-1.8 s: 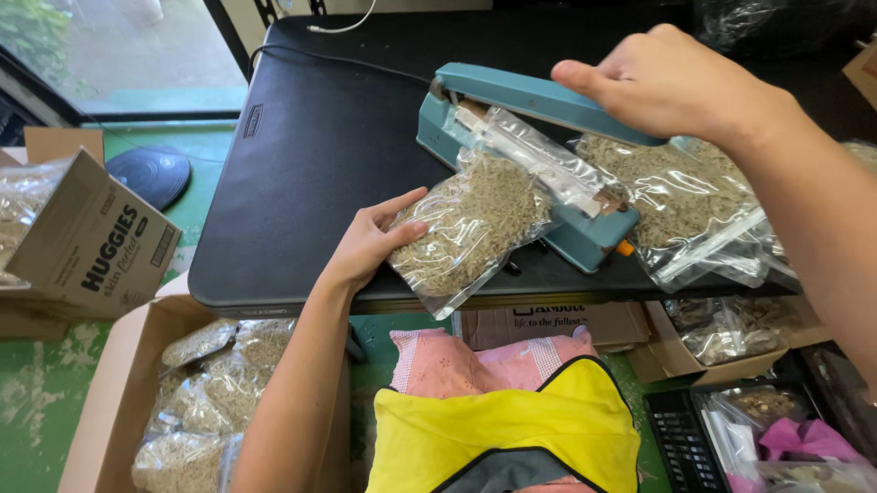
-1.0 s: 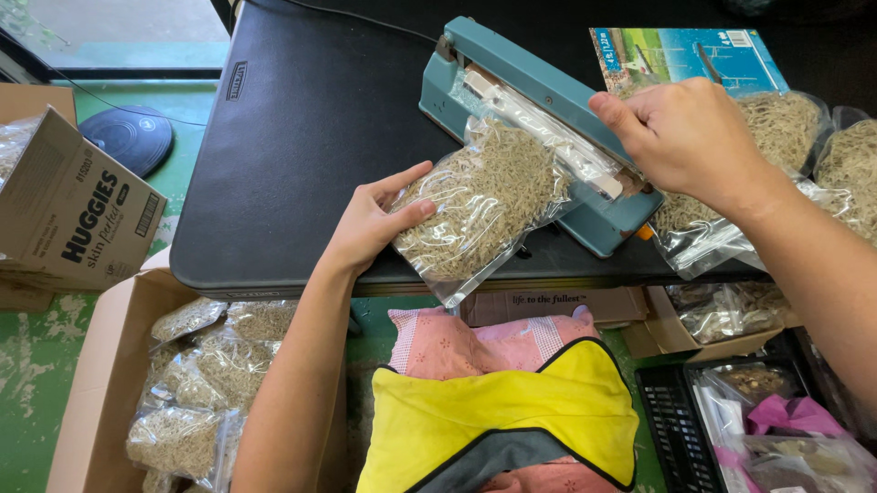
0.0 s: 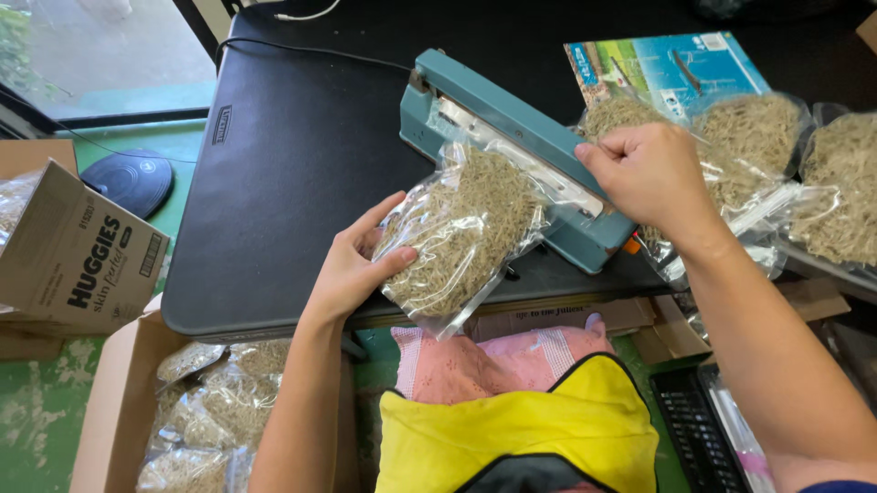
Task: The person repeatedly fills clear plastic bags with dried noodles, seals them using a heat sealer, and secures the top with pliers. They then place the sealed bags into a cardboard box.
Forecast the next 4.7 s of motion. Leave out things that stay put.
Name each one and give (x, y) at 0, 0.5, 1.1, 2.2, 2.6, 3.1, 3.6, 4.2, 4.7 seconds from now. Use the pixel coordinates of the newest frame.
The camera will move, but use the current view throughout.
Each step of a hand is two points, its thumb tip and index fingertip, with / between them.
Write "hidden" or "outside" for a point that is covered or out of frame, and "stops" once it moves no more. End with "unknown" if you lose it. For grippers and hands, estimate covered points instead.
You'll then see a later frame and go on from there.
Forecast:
teal heat sealer: (518, 164) (521, 163) (519, 163) (524, 165) (514, 155) (429, 141) (469, 171) stops
clear bag of dried noodles: (459, 236) (463, 233) (457, 234) (753, 129) (725, 141) (624, 161) (560, 178) (560, 178) (571, 213)
metal punch pliers with black handles: hidden hidden hidden (523, 266) (523, 266) (523, 266) (451, 291) (643, 348) (646, 369)
left hand: (414, 255)/(402, 197) (413, 251)/(413, 219) (410, 257)/(408, 223) (612, 269)/(590, 216) (603, 242)/(615, 161) (465, 221)/(385, 159) (439, 251)/(428, 213) (547, 260)/(564, 255) (557, 293)/(565, 287)
right hand: (581, 147)/(600, 169) (599, 150)/(614, 178) (604, 130)/(612, 144) (849, 190)/(832, 177) (804, 206)/(799, 192) (711, 220)/(698, 209) (600, 289)/(594, 238) (609, 339)/(588, 327) (626, 370)/(615, 356)

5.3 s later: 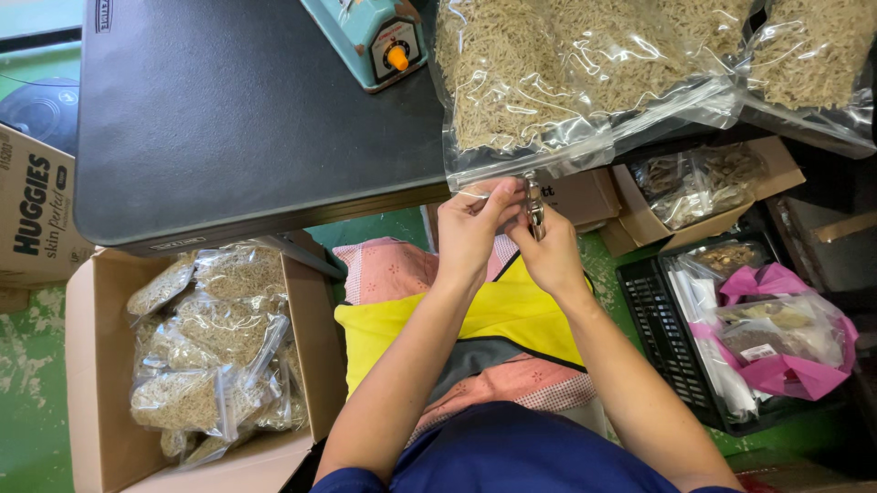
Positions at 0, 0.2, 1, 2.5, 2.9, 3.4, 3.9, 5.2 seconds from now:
clear bag of dried noodles: (504, 85) (502, 84) (493, 42) stops
clear bag of dried noodles: (617, 58) (617, 58) (617, 58) (611, 37) outside stops
clear bag of dried noodles: (706, 34) (706, 34) (706, 34) (706, 34) (706, 34) (689, 82) (678, 82) (600, 75)
clear bag of dried noodles: (811, 55) (811, 55) (811, 55) (811, 55) (811, 55) (811, 55) (811, 55) (748, 98)
metal punch pliers with black handles: (534, 208) (530, 205) (661, 188) (688, 181) (761, 212) (658, 228) (657, 218) (721, 237)
left hand: (506, 187)/(513, 182) (507, 186)/(513, 182) (549, 206)/(557, 201) (549, 117)/(553, 108) (598, 180)/(607, 195) (614, 189)/(622, 184) (613, 186)/(619, 180) (677, 209)/(684, 211)
right hand: (510, 225)/(519, 228) (506, 219)/(515, 224) (615, 212)/(634, 154) (624, 204)/(656, 165) (709, 222)/(703, 173) (610, 245)/(622, 247) (606, 236)/(624, 245) (652, 250)/(670, 254)

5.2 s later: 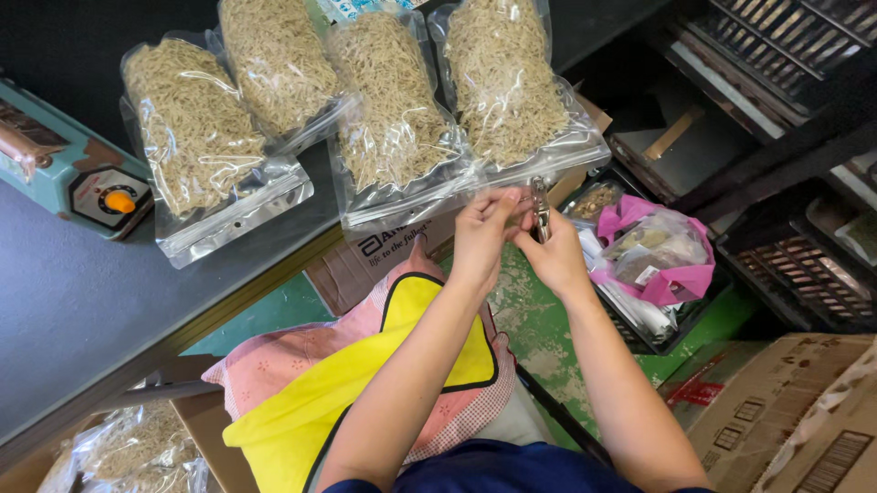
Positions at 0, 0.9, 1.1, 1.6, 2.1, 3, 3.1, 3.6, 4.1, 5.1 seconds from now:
clear bag of dried noodles: (199, 134) (199, 134) (199, 134) (199, 134) (199, 134) (199, 134) (199, 134) (199, 134) (226, 324) hidden
clear bag of dried noodles: (281, 66) (281, 66) (281, 66) (281, 66) (281, 66) (281, 66) (281, 66) (281, 66) (322, 289) hidden
clear bag of dried noodles: (388, 110) (388, 110) (388, 110) (399, 110) (317, 282) hidden hidden hidden hidden hidden
clear bag of dried noodles: (507, 89) (513, 80) (504, 81) (507, 94) (434, 276) outside outside hidden hidden hidden
metal punch pliers with black handles: (540, 212) (550, 193) (604, 119) (570, 116) (512, 111) (512, 111) (512, 111) (512, 111) (512, 111) hidden
yellow and gray towel: (370, 377) (370, 377) (370, 377) (370, 377) (370, 377) (370, 377) (370, 377) (370, 377) (370, 377) (367, 396)
left hand: (511, 194)/(519, 193) (506, 173)/(513, 169) (473, 164)/(478, 158) (412, 184)/(436, 180) (359, 369)/(375, 348) (171, 481)/(180, 455) (194, 423)/(203, 395) (301, 189)/(324, 178) (199, 432)/(213, 439) (331, 412)/(260, 383)
right hand: (513, 235)/(528, 232) (541, 222)/(552, 217) (593, 147)/(597, 128) (563, 106)/(553, 126) (539, 272)/(526, 271) (177, 489)/(170, 490) (201, 417)/(193, 420) (407, 106)/(398, 118) (388, 321)/(378, 333) (305, 407)/(276, 373)

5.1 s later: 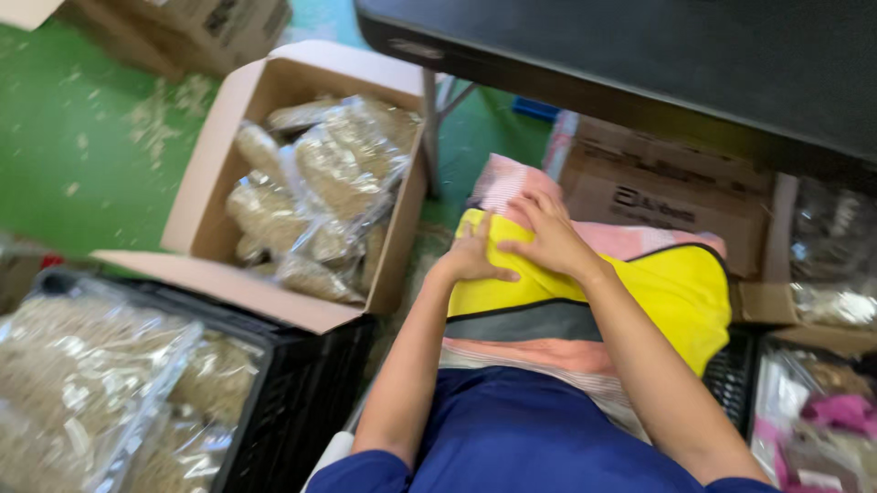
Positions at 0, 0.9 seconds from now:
yellow and gray towel: (562, 288) (731, 8)
pink patterned cloth: (534, 356) outside
left hand: (515, 269)/(489, 201) outside
right hand: (512, 247)/(518, 206) (827, 1)/outside

